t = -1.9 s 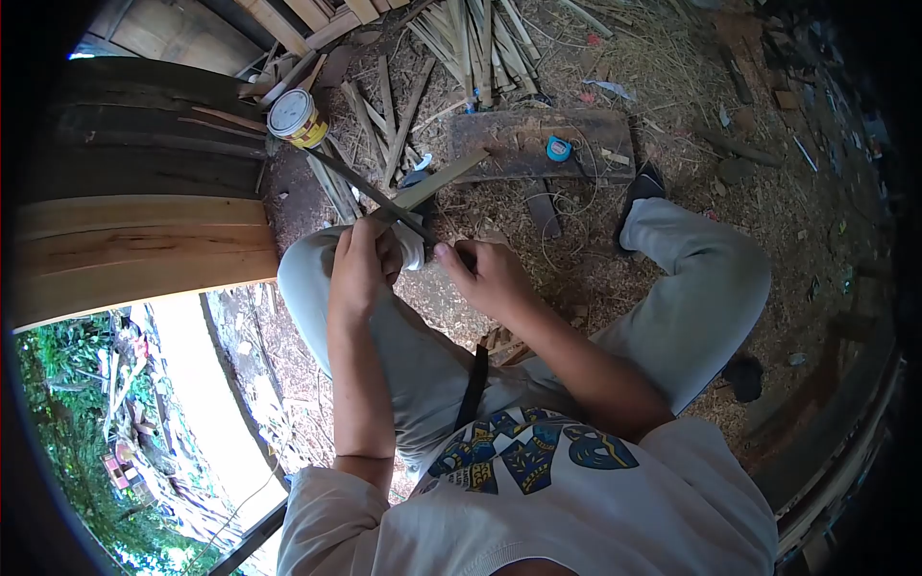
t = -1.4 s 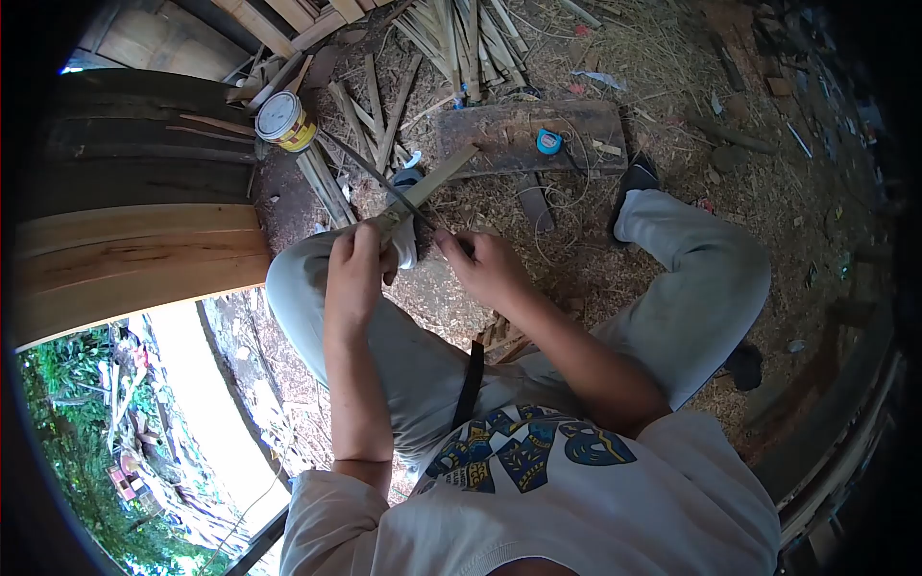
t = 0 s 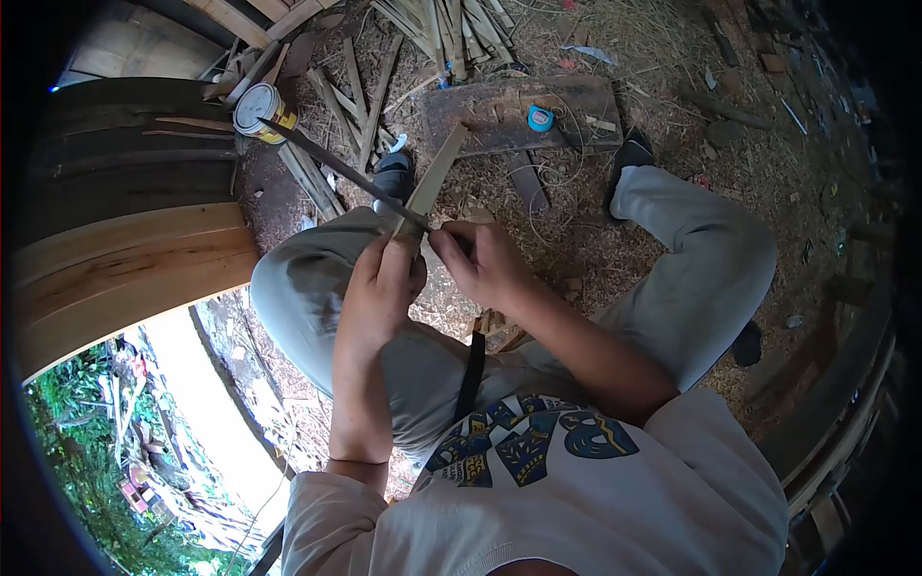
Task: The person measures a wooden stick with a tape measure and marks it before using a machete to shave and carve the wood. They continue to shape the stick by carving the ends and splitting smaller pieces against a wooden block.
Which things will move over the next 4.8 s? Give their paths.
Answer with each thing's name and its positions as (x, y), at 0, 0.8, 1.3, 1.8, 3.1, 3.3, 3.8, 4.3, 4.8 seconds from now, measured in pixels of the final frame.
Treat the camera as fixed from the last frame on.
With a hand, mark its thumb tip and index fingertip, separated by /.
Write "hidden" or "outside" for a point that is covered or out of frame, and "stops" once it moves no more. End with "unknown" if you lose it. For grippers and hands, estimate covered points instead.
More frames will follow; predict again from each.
machete with black handle: (366, 184) (356, 201) (363, 186) (363, 189) (368, 186) (382, 174) (394, 170) (418, 153) (433, 158)
flat wooden stick: (426, 190) (420, 194) (421, 189) (419, 191) (407, 183) (404, 184) (403, 179) (395, 179) (384, 163)
left hand: (401, 235)/(416, 264) (388, 230)/(406, 259) (381, 227)/(401, 255) (376, 228)/(396, 255) (358, 222)/(386, 246) (363, 224)/(387, 248) (359, 222)/(385, 246) (338, 204)/(374, 231) (315, 189)/(356, 218)
right hand: (427, 239)/(438, 252) (418, 243)/(436, 256) (417, 234)/(434, 249) (418, 230)/(433, 248) (422, 224)/(442, 241) (428, 213)/(447, 232) (432, 207)/(456, 229) (447, 187)/(472, 222) (450, 182)/(473, 221)

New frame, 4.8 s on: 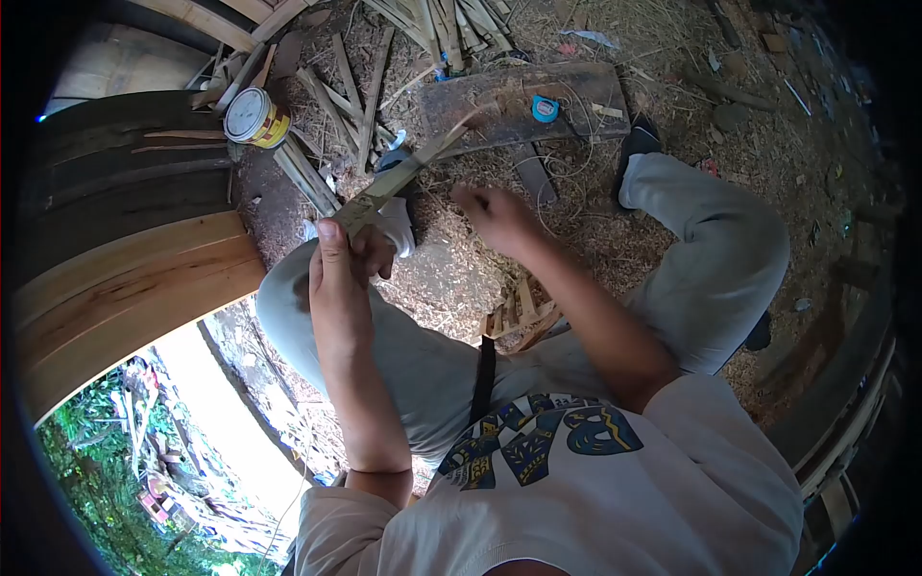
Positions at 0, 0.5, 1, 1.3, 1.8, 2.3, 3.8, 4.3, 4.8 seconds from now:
machete with black handle: (438, 163) (444, 146) (450, 145) (461, 147) (492, 148) (506, 102) outside outside outside
flat wooden stick: (389, 183) (364, 152) (355, 138) (366, 130) (376, 133) (396, 116) (436, 27) (466, 27) (466, 33)
left hand: (316, 219)/(364, 245) (269, 202)/(319, 223) (257, 184)/(310, 208) (272, 172)/(327, 202) (288, 165)/(338, 200) (327, 59)/(340, 77) outside outside outside
right hand: (459, 188)/(484, 227) (468, 173)/(480, 203) (473, 162)/(489, 192) (486, 167)/(501, 196) (497, 161)/(506, 197) (513, 99)/(542, 137) outside/(471, 32) outside/(476, 30) outside/(488, 18)

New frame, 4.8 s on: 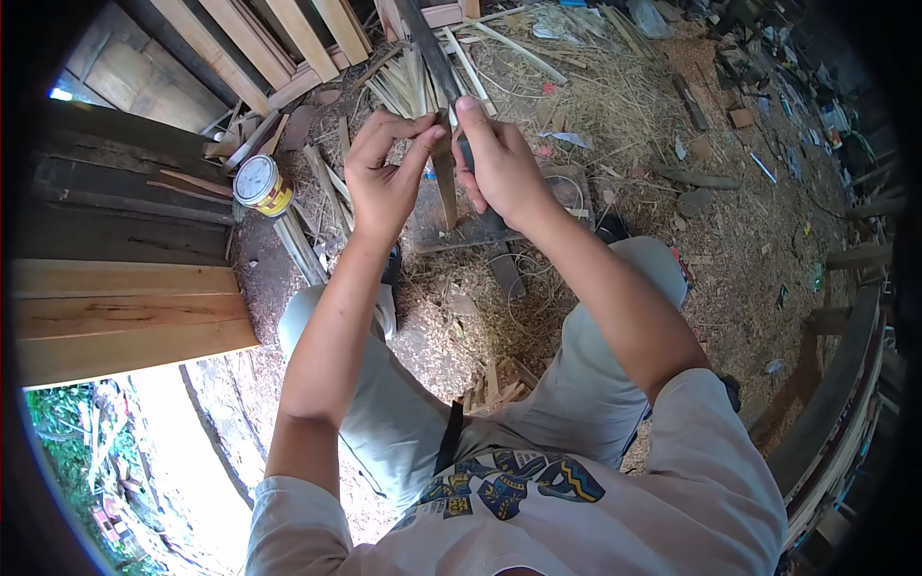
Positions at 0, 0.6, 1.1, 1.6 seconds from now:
machete with black handle: (445, 81) (409, 143) (390, 130) (410, 113)
flat wooden stick: (445, 173) (413, 183) (398, 181) (417, 174)
left hand: (435, 135)/(427, 127) (390, 144)/(382, 142) (375, 159)/(371, 148) (401, 161)/(394, 152)
right hand: (467, 98)/(461, 163) (436, 157)/(442, 216) (420, 155)/(427, 220) (438, 136)/(439, 208)

